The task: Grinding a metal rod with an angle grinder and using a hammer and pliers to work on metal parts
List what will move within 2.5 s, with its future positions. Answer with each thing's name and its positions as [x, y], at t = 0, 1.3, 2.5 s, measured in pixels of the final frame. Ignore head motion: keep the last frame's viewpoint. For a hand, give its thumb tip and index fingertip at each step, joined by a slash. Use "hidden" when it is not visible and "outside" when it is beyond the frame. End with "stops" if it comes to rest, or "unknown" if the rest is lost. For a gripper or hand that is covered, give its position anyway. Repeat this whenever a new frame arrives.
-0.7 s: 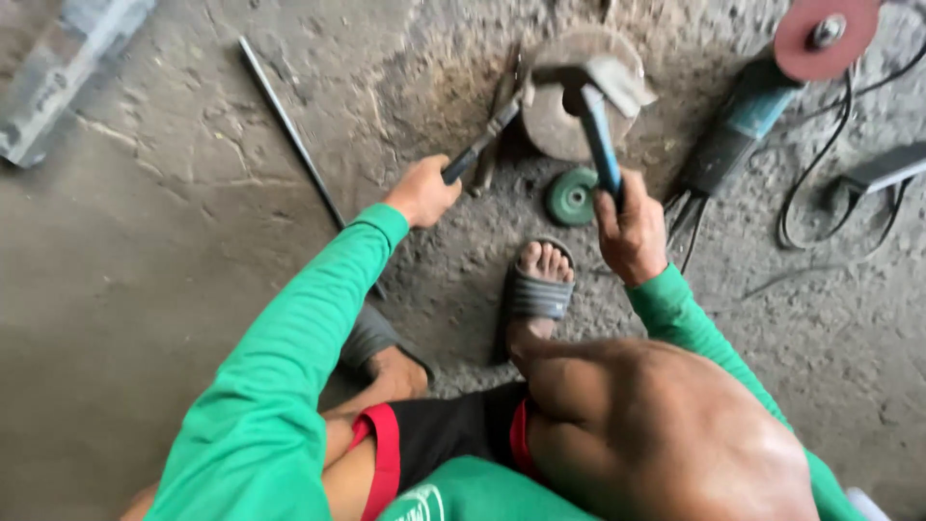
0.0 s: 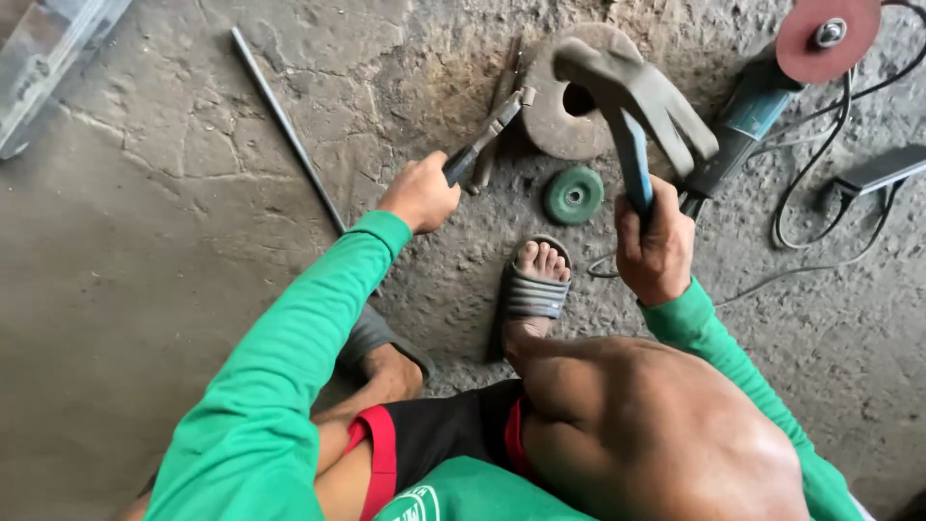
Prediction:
claw hammer with blue handle: [629, 133] [619, 124] [607, 145]
pliers with dark handles: [482, 140] [492, 119] [452, 133]
small metal piece: [528, 95] [553, 86] [474, 70]
left hand: [455, 185]/[446, 177] [467, 156]/[450, 103] [458, 203]/[462, 186]
right hand: [626, 204]/[631, 183] [626, 194]/[636, 189] [604, 216]/[612, 214]

